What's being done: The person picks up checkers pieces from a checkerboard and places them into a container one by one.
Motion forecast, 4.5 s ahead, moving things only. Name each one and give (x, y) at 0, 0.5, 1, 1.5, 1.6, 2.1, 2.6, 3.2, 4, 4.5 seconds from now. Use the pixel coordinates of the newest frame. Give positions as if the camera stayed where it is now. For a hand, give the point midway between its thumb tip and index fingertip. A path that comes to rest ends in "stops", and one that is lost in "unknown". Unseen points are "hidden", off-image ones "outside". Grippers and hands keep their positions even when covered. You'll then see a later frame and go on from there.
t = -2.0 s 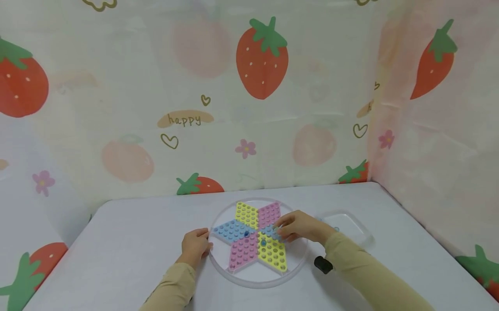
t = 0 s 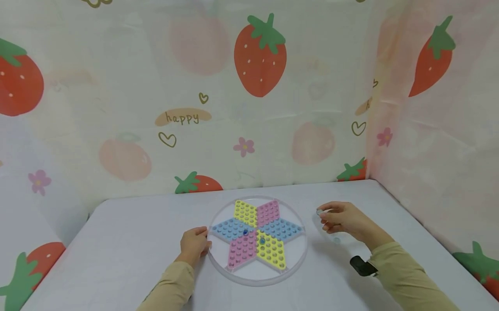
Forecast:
pale clear marble: (319, 212) (328, 209) (334, 207) (336, 206) (336, 206) (333, 207) (331, 210) (331, 214) hidden hidden
right hand: (310, 209) (317, 205) (322, 203) (324, 202) (325, 202) (324, 203) (321, 208) (321, 211) (319, 198) (299, 200)

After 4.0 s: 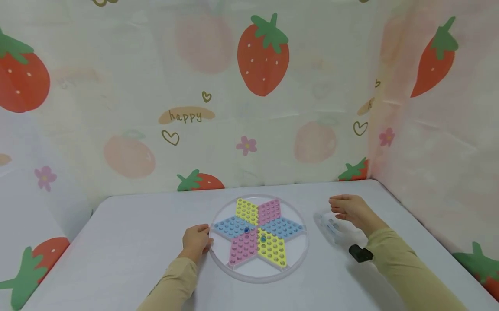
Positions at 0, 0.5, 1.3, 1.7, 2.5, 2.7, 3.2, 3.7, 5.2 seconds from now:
light blue marble: (264, 238) (264, 238) (264, 238) (264, 238) (263, 238) (263, 238) (263, 237) (266, 233) (302, 212)
right hand: (320, 197) (300, 199) (268, 214) (261, 225) (258, 233) (259, 233) (259, 233) (261, 229) (294, 208)

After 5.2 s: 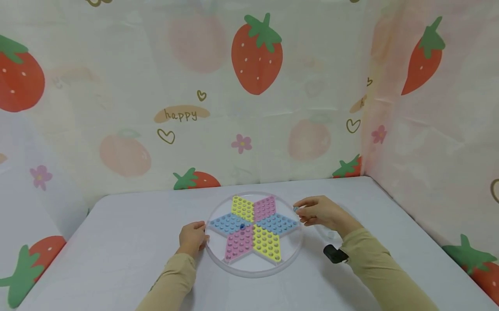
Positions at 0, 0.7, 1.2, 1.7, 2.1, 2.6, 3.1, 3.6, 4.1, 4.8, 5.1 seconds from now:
light blue marble: (296, 208) (311, 206) (318, 205) (325, 206) (330, 209) (329, 213) (327, 217) hidden hidden hidden hidden
right hand: (289, 205) (302, 203) (308, 203) (314, 204) (320, 206) (320, 210) (317, 214) (309, 198) (291, 193) (272, 199) (268, 200)

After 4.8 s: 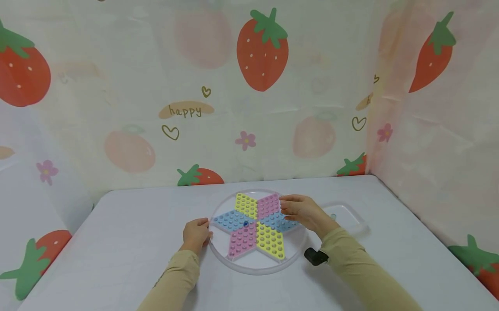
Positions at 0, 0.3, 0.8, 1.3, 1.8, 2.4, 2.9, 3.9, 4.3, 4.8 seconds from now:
dark blue marble: (246, 223) (246, 223) (246, 223) (246, 223) (246, 223) (245, 225) (249, 221) (275, 216) (282, 217) (289, 215)
right hand: (276, 197) (272, 198) (262, 202) (250, 211) (243, 218) (243, 221) (246, 219) (269, 212) (276, 213) (283, 211)

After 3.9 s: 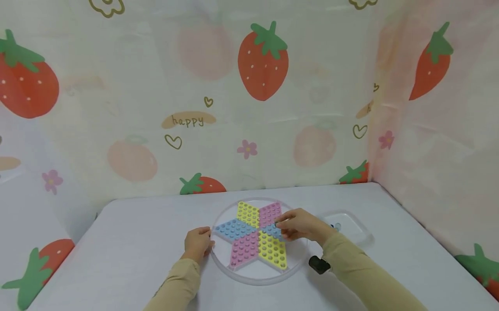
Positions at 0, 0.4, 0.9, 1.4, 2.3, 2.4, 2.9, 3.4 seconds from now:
dark blue marble: (277, 224) (285, 225) (292, 223) (303, 219) (328, 217) (330, 217) (340, 215) (341, 215)
right hand: (271, 220) (278, 220) (285, 219) (296, 215) (318, 213) (319, 213) (327, 213) (329, 212)

